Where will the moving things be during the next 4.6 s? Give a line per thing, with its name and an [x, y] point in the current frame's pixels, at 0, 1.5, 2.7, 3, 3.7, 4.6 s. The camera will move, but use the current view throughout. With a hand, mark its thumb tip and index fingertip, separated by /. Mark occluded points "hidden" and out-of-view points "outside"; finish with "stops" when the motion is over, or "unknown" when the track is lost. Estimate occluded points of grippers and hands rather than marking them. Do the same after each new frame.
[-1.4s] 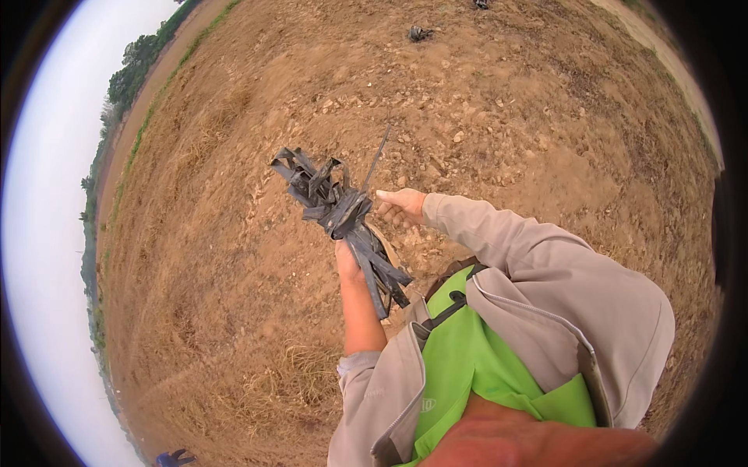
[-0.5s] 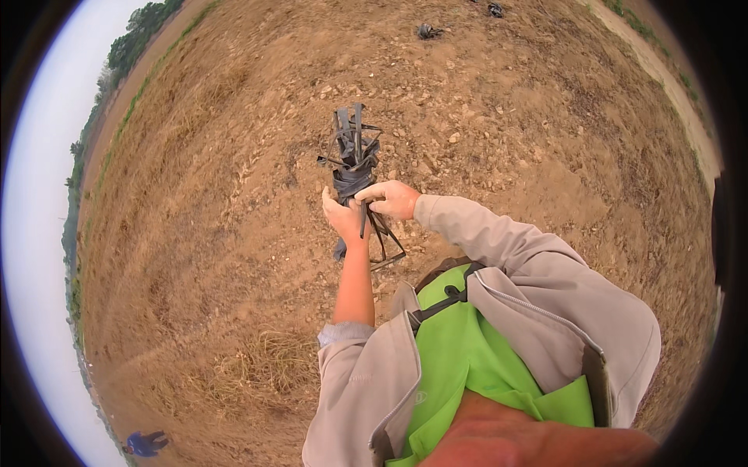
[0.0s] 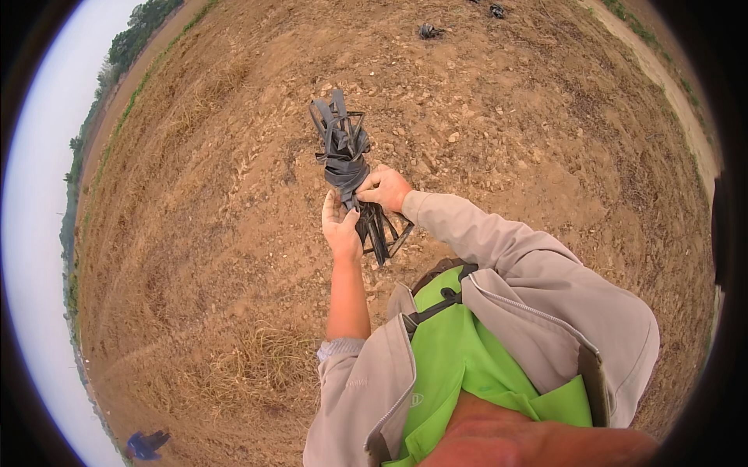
tied bundle of black drip tape: [347, 173] [356, 165] [349, 168] [341, 176] [346, 171] [465, 30]
left hand: [354, 208]/[332, 191] [350, 189]/[348, 177] [354, 207]/[352, 197] [347, 204]/[351, 206] [348, 186]/[350, 187] [353, 284]/[354, 288]
right hand: [361, 198]/[361, 189] [360, 177]/[363, 168] [357, 188]/[356, 174] [360, 200]/[358, 184] [368, 190]/[373, 181] [490, 86]/[492, 89]

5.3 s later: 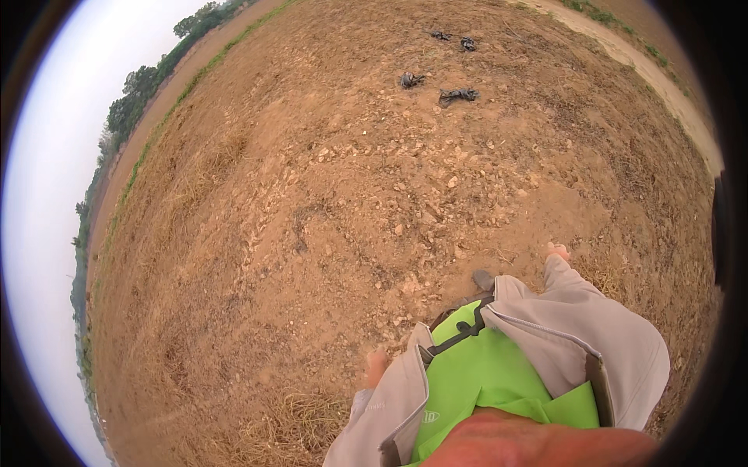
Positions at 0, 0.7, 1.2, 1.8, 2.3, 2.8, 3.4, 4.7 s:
left hand: [384, 345]/[384, 351] [384, 381]/[393, 381] [395, 400]/[407, 401] [497, 401]/[500, 409] [516, 399]/[524, 393] [554, 373]/[557, 372] [465, 464]/[470, 458] outside
right hand: [548, 244]/[553, 249] [518, 208]/[523, 205] [473, 209]/[478, 203] [435, 210]/[435, 203] [408, 235]/[408, 228] [392, 289]/[391, 281] [340, 411]/[338, 406] outside

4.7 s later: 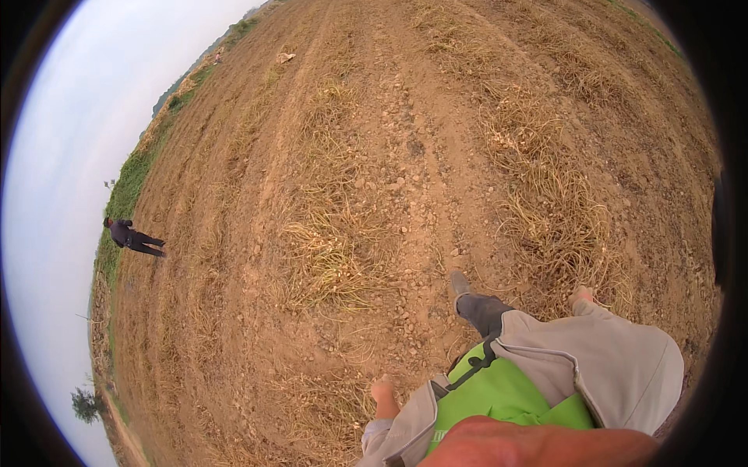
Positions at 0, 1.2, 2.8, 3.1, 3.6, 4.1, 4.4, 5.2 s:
long black drip tape strip: hidden hidden [346, 82] [346, 82] [346, 82] [346, 82] [346, 82] [338, 67]
left hand: [389, 375]/[386, 382] [354, 168]/[353, 174] [342, 91]/[343, 96] [338, 108]/[336, 112] [339, 95]/[339, 99] [344, 78]/[345, 81] [353, 86]/[350, 90] [339, 69]/[339, 72]
right hand: [570, 299]/[576, 295] [534, 200]/[539, 204] [434, 65]/[439, 68] [418, 58]/[423, 59] [388, 39]/[390, 39] [403, 38]/[406, 38] [409, 41]/[412, 42] [399, 41]/[402, 42]

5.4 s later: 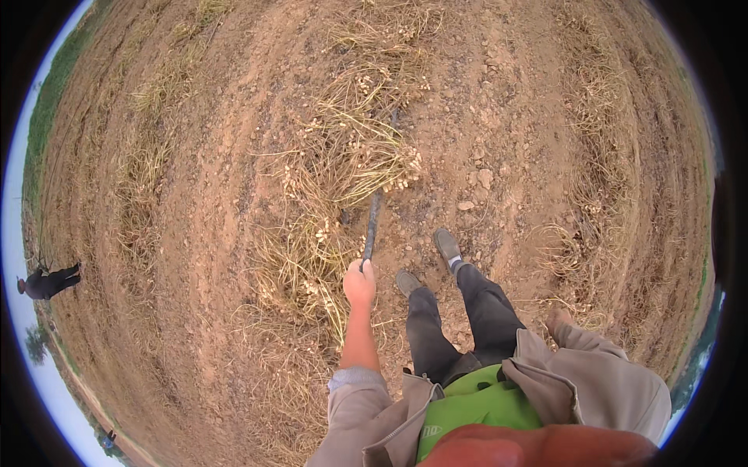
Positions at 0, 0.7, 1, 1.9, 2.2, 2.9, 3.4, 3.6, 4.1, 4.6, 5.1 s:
long black drip tape strip: [373, 222] [448, 290] [466, 317] [481, 371] [484, 375] outside outside outside [542, 443] [501, 451] outside
left hand: [368, 262]/[364, 264] [433, 341]/[433, 338] [479, 351]/[474, 337] [427, 347]/[441, 338] [358, 359]/[368, 358] unknown
right hand: [548, 319]/[550, 317] [532, 331]/[534, 329] [529, 346]/[530, 341] [490, 411]/[487, 406] [526, 395]/[525, 387] [441, 451]/[478, 425] outside/[615, 458] outside/[624, 463] outside/[611, 457] [566, 457]/[569, 450] outside

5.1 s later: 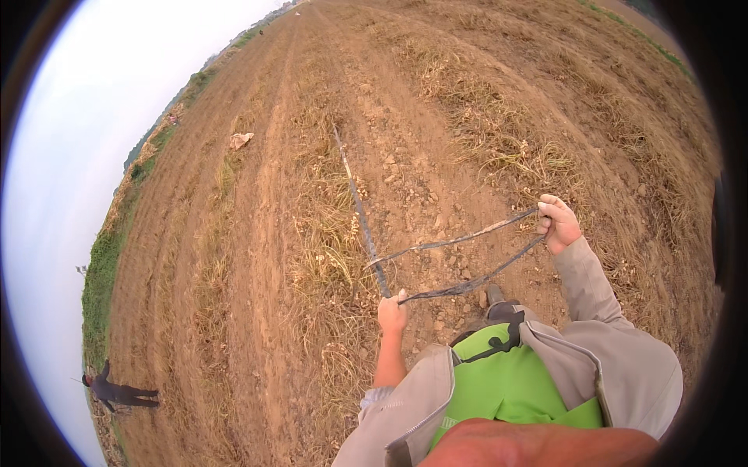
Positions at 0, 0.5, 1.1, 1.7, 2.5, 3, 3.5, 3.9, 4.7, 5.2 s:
long black drip tape strip: [462, 287] [486, 314] [518, 335] [543, 297] [503, 311] [455, 304] [461, 291] [467, 291] [482, 279] [463, 299]
left hand: [403, 291]/[401, 302] [423, 317]/[420, 328] [449, 340]/[438, 349] [506, 274]/[513, 279] [339, 321]/[346, 320] [351, 315]/[354, 307] [460, 302]/[454, 293] [428, 323]/[423, 321] [489, 333]/[475, 308] [471, 300]/[470, 300]
right hand: [542, 204]/[544, 198] [589, 242]/[591, 236] [613, 279]/[612, 268] [620, 338]/[623, 320] [627, 292]/[630, 283] [583, 276]/[588, 258] [467, 301]/[466, 289] [525, 262]/[521, 269] [480, 274]/[477, 278] [474, 340]/[468, 314]

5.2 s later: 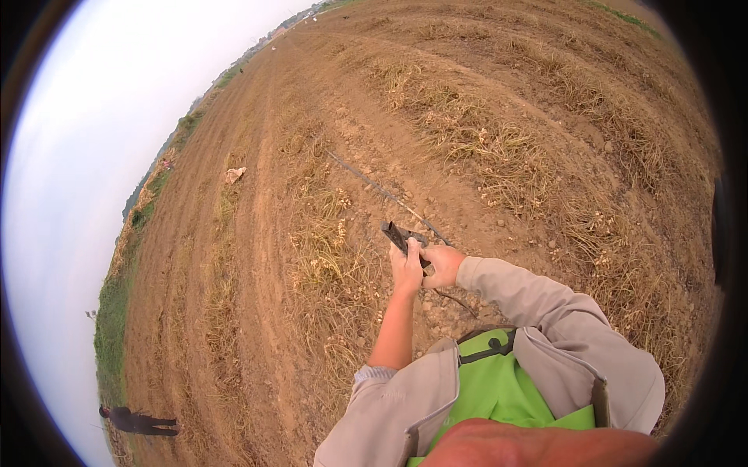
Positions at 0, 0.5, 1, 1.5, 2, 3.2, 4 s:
long black drip tape strip: [407, 243] [466, 193] [532, 184] [536, 210] [428, 256] [582, 212] [436, 282]
left hand: [410, 239]/[413, 243] [468, 279]/[462, 249] [517, 292]/[522, 287] [415, 267]/[420, 272] [407, 245]/[411, 250] [419, 251]/[410, 257] [392, 297]/[407, 317]
right hand: [425, 278]/[418, 259] [459, 203]/[455, 209] [521, 173]/[514, 171] [521, 215]/[529, 227] [423, 290]/[422, 278] [579, 208]/[581, 235] [446, 303]/[440, 293]

